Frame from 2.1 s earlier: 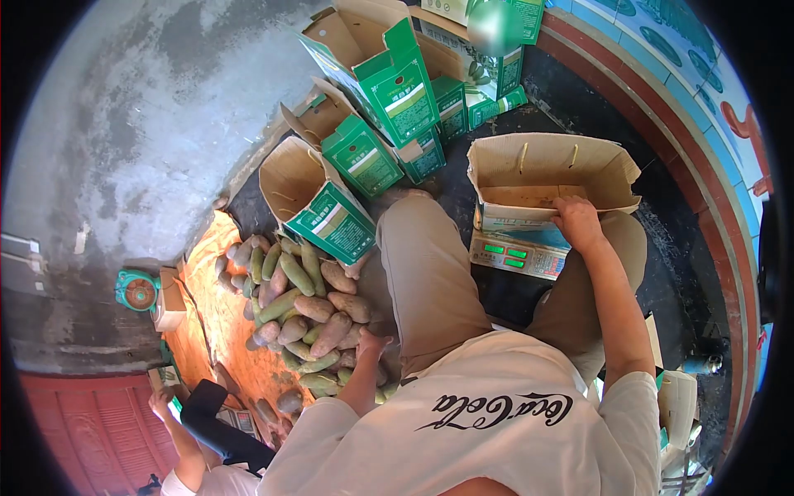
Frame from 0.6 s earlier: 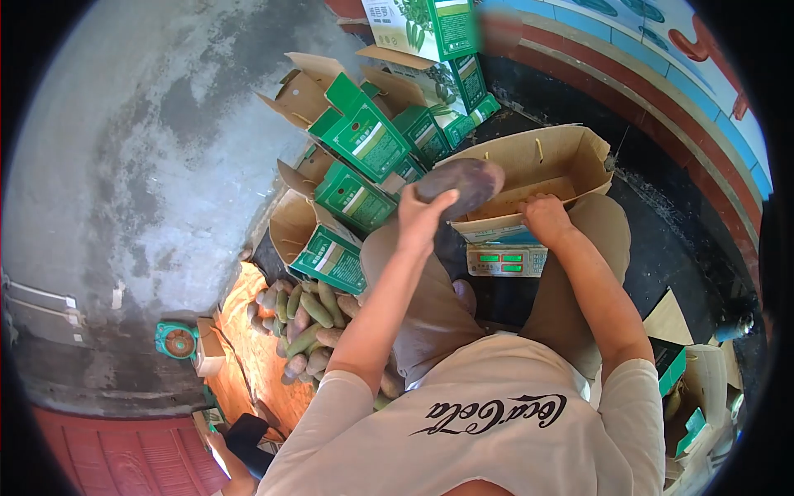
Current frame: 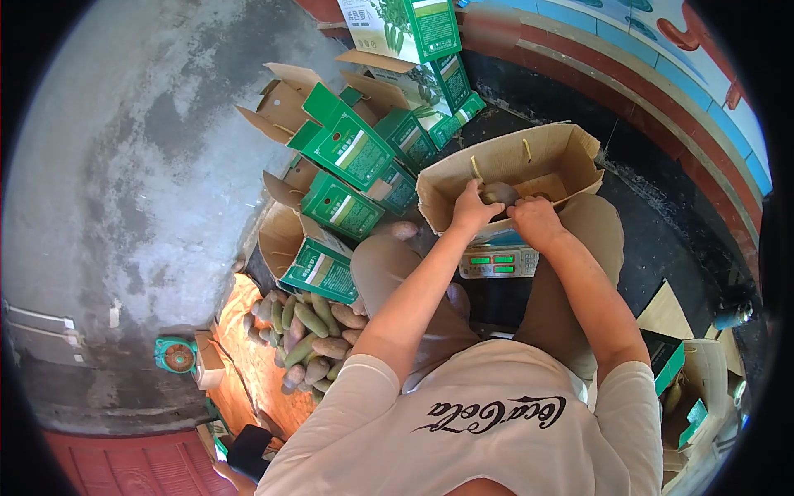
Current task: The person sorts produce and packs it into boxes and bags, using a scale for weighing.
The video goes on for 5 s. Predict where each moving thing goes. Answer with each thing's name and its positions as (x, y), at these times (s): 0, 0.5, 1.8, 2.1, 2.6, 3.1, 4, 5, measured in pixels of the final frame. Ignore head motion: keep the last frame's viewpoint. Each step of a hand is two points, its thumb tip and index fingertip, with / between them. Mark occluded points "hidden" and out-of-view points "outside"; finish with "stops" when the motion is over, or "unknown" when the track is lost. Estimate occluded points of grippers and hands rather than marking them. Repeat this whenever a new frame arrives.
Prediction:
long green radish: hidden hidden (372, 407) (371, 407) (360, 358) (343, 237) hidden hidden
left hand: (503, 205)/(478, 181) (361, 243)/(354, 229) (405, 421)/(404, 413) (398, 408)/(401, 402) (353, 359)/(334, 355) (302, 262)/(303, 258) (333, 270)/(328, 262) (407, 416)/(403, 407)

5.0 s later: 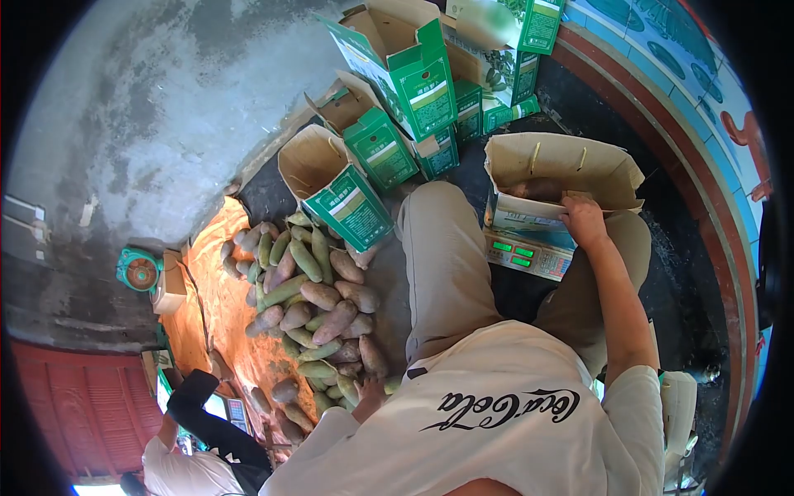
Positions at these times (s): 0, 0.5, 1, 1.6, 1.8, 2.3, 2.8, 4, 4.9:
yellowish green radish: (349, 389) (349, 389) (361, 390) (365, 384) (364, 384) (363, 382) (377, 327) (570, 193) (570, 193)
left hand: (385, 387)/(382, 376) (389, 386)/(385, 381) (387, 389)/(384, 387) (392, 395)/(388, 394) (392, 397)/(387, 396) (390, 386)/(385, 386) (384, 330)/(370, 336) (464, 177)/(456, 151) (369, 382)/(359, 366)

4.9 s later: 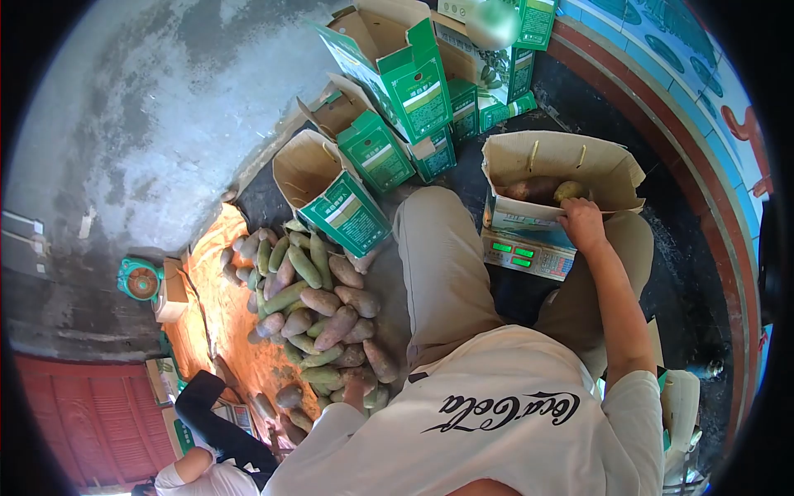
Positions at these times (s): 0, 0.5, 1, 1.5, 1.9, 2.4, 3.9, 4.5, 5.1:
tapered green radish: hidden (356, 390) (358, 395) (373, 363) (357, 268) (488, 169) (527, 192) stops
tapered reddish brown radish: (380, 361) (380, 361) (380, 361) (390, 343) (395, 323) stops
left hand: (372, 386)/(361, 370) (380, 387)/(365, 374) (388, 389)/(371, 384) (375, 354)/(373, 354) (357, 288)/(355, 274) (493, 174)/(488, 157) (372, 377)/(357, 369) (362, 349)/(336, 344) (350, 333)/(330, 322)

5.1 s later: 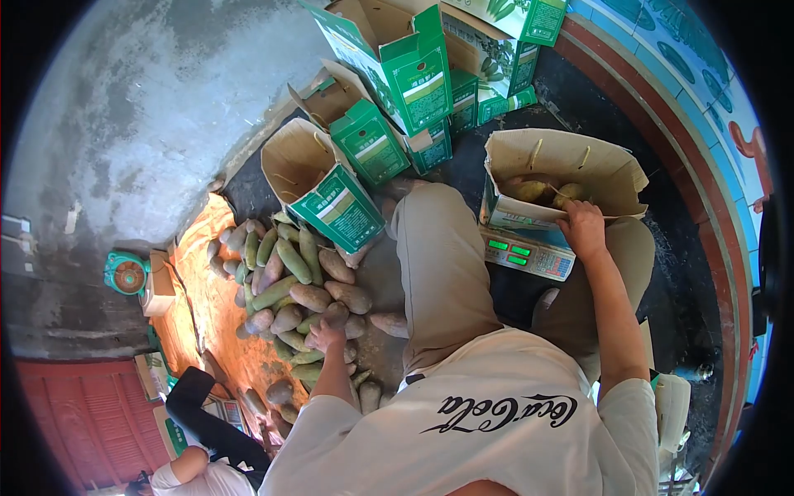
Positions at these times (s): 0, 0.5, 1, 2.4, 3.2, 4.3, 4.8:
pinkish brown radish: (330, 321) (333, 318) (342, 320) (345, 328) stops
long pink radish: hidden hidden hidden hidden (367, 363) (368, 348) (343, 276)
left hand: (342, 330)/(320, 319) (340, 329)/(324, 310) (337, 330)/(322, 314) (373, 342)/(368, 353) (385, 354)/(371, 364) (376, 356)/(364, 354) (349, 296)/(326, 288)

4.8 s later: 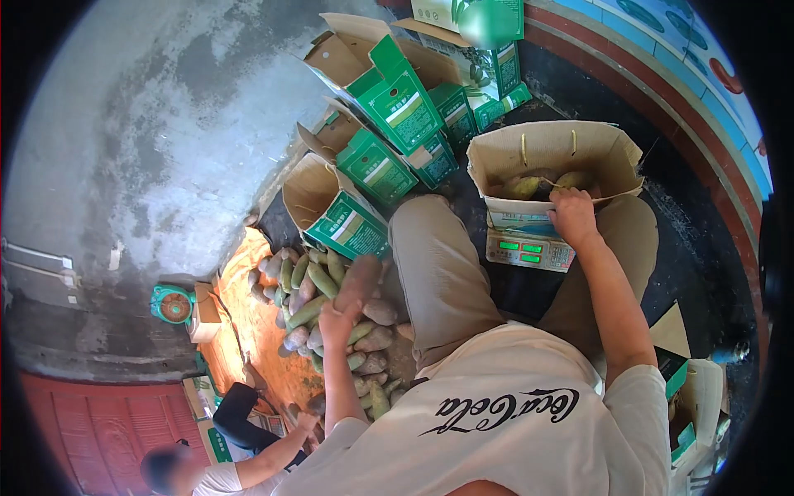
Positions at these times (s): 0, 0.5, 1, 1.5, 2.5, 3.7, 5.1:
long pink radish: (356, 288) (461, 182) (554, 197) stops
left hand: (359, 304)/(341, 299) (459, 206)/(438, 184) (520, 177)/(510, 153) (381, 222)/(376, 214) (422, 389)/(417, 388) (421, 345)/(416, 343) (421, 344)/(407, 332)
right hand: (551, 214)/(556, 205) (553, 215)/(556, 209) (558, 214)/(556, 209) (552, 222)/(555, 211) (554, 221)/(557, 211) (627, 178)/(628, 174) (621, 179)/(623, 177)

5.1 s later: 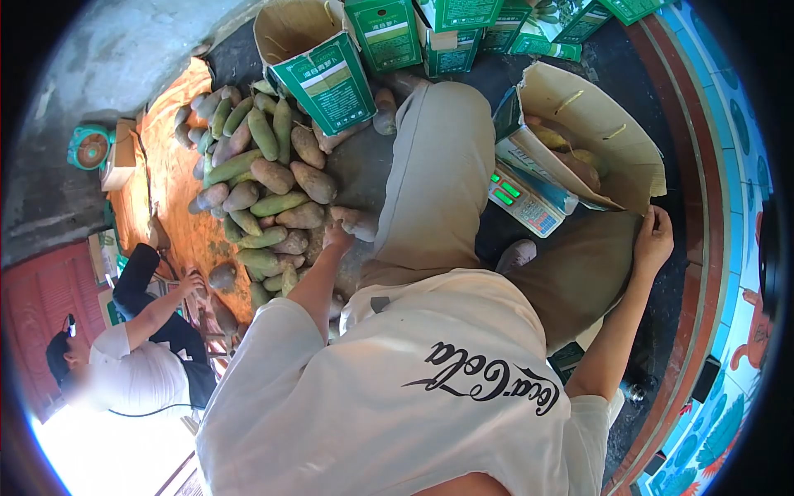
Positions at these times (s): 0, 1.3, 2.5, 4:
left hand: (354, 237)/(341, 218) (364, 225)/(353, 198) (577, 136)/(594, 102) (497, 73)/(496, 57)
right hand: (652, 208)/(652, 207) (649, 201)/(650, 204) (652, 215)/(654, 219) (630, 258)/(631, 258)

